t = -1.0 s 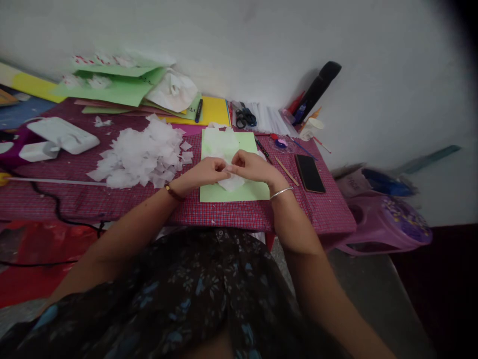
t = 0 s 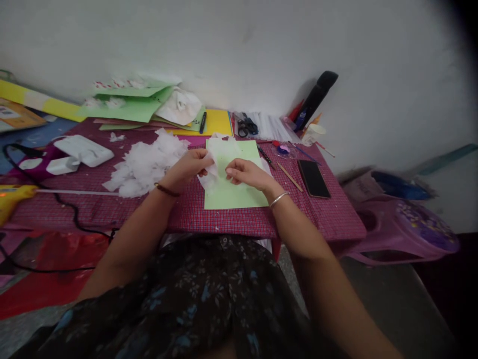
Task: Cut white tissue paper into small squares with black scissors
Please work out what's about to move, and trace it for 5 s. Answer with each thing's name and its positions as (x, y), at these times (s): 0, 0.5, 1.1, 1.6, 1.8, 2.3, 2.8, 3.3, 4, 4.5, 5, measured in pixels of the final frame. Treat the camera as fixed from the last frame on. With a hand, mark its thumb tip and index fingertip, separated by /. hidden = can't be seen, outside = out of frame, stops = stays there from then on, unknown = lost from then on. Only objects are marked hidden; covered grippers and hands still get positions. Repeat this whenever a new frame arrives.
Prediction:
thin white tissue sheet: (210, 174) (219, 168) (221, 167) (223, 166) (223, 162) (220, 163) (223, 165) (222, 170) (220, 171) (220, 165) (228, 158)
left hand: (215, 162)/(210, 165) (222, 170)/(221, 163) (222, 158)/(214, 172) (220, 170)/(213, 173) (222, 168)/(217, 172) (214, 162)/(208, 165) (220, 172)/(217, 174) (219, 164)/(218, 169) (220, 163)/(220, 168) (217, 157)/(218, 159) (227, 161)/(219, 176)
right hand: (224, 172)/(228, 175) (221, 169)/(225, 177) (226, 165)/(232, 171) (228, 163)/(236, 169) (222, 165)/(229, 171) (226, 169)/(232, 173) (225, 165)/(231, 170) (227, 167)/(229, 170) (224, 166)/(226, 167) (222, 166)/(224, 165) (228, 173)/(225, 170)

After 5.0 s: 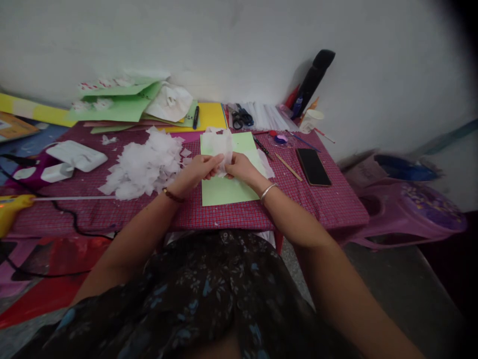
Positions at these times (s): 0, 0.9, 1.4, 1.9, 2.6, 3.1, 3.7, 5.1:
thin white tissue sheet: (223, 153) (222, 155) (223, 153) (216, 154) (217, 152) (219, 150) (225, 156) (213, 158)
left hand: (222, 156)/(215, 171) (214, 166)/(211, 174) (215, 161)/(214, 169) (208, 163)/(203, 159) (217, 168)/(215, 161) (210, 157)/(207, 145) (218, 161)/(218, 148) (198, 146)/(194, 136)

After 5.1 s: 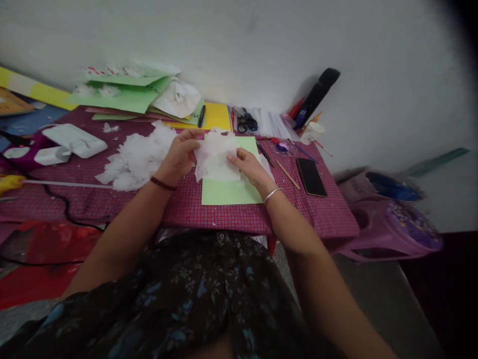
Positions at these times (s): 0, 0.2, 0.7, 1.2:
thin white tissue sheet: (217, 158) (216, 170) (223, 168) (224, 163)
left hand: (203, 145)/(201, 134) (209, 156)/(213, 146) (223, 148)/(224, 153) (212, 144)/(212, 148)

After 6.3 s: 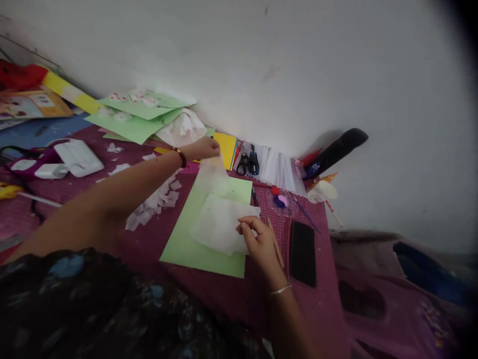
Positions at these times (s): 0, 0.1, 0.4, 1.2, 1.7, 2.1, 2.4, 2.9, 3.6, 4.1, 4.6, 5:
thin white tissue sheet: (212, 173) (214, 169) (197, 201) (180, 237) (190, 238) (168, 242) (165, 239) (161, 243) (158, 248) (156, 247) (152, 253) (144, 257)
black scissors: (244, 163) (244, 163) (244, 163) (244, 163) (244, 163) (244, 163) (242, 162) (247, 175) (169, 321) (163, 316) (162, 290) (161, 280)
left hand: (220, 156)/(216, 159) (216, 149)/(211, 151) (170, 221)/(176, 223) (154, 244)/(172, 217) (168, 230)/(170, 233) (149, 233)/(152, 237) (148, 231)/(149, 233) (137, 256)/(143, 226) (139, 283)/(140, 286) (133, 286)/(132, 291) (131, 311)/(137, 303) (124, 247)/(134, 233)
right hand: (241, 224)/(237, 225) (238, 225)/(235, 225) (236, 224)/(204, 224) (189, 251)/(199, 263) (206, 223)/(213, 225) (244, 178)/(242, 175) (242, 172)/(249, 164) (236, 193)/(241, 169) (158, 349)/(170, 306) (152, 345)/(164, 307) (150, 303)/(159, 302) (149, 294)/(159, 284)

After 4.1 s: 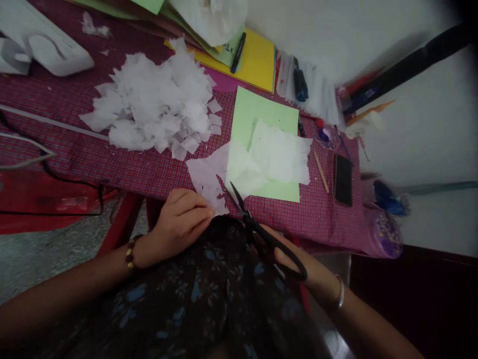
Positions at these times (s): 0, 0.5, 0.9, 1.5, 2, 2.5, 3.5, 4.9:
thin white tissue sheet: (223, 176) (221, 182) (217, 185) (216, 175) (216, 172) (200, 171) (211, 150) (218, 160)
black scissors: (260, 232) (253, 213) (250, 204) (253, 193) (250, 192) (255, 189) (261, 183) (256, 165)
left hand: (210, 214)/(213, 218) (219, 233)/(226, 226) (190, 175)/(189, 161) (204, 154)/(201, 170) (207, 160)/(204, 173) (200, 162)/(199, 159) (183, 109)/(174, 97) (197, 105)/(201, 101)
right hand: (272, 252)/(247, 228) (258, 222)/(245, 224) (255, 214)/(239, 210) (266, 205)/(243, 202) (259, 203)/(242, 200) (273, 202)/(245, 197) (278, 202)/(246, 184) (272, 171)/(249, 182)

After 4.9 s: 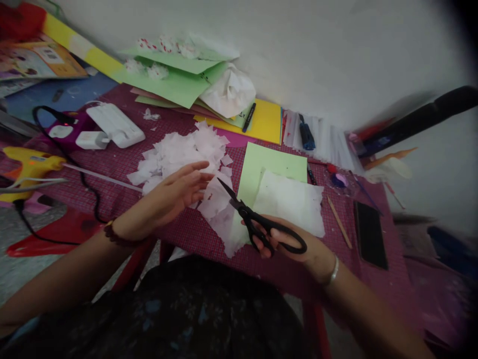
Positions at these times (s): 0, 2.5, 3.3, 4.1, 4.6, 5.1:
thin white tissue sheet: (223, 214) (225, 224) stops
black scissors: (258, 221) (249, 223) (231, 198) (237, 215) stops
left hand: (207, 175)/(212, 167) (213, 175)/(208, 182) (180, 158)/(188, 168) (198, 186)/(196, 163) (202, 188)/(200, 165) (198, 186)/(197, 165)
right hand: (269, 234)/(252, 237) (249, 239)/(239, 233) (228, 209)/(222, 205) (234, 238)/(223, 209) (227, 232)/(220, 209) (227, 231)/(224, 212)

